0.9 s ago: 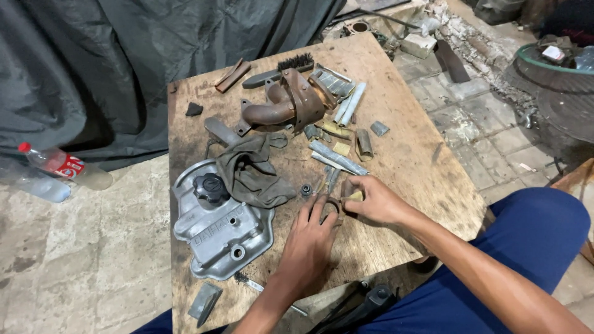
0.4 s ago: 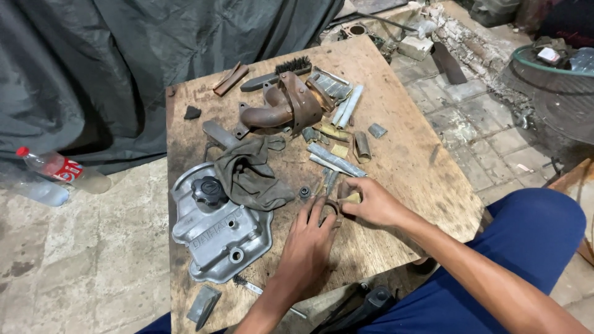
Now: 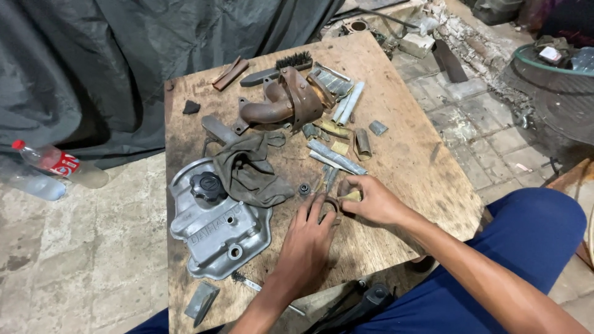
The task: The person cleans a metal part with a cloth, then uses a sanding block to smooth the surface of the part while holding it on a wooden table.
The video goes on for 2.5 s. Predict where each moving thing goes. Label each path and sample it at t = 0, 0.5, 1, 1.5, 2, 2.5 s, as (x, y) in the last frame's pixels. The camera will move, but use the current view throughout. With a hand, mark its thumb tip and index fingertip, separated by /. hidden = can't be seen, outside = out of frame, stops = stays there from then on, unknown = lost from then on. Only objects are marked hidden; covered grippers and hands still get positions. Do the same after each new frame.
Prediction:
left hand: (335, 228)/(332, 211) (338, 229)/(334, 216) (336, 231)/(336, 213) (335, 255)/(332, 225) (335, 232)/(338, 214) (333, 234)/(335, 215)
right hand: (346, 206)/(344, 202) (348, 205)/(347, 203) (351, 200)/(353, 199) (352, 208)/(360, 211) (353, 211)/(361, 214) (351, 204)/(355, 208)

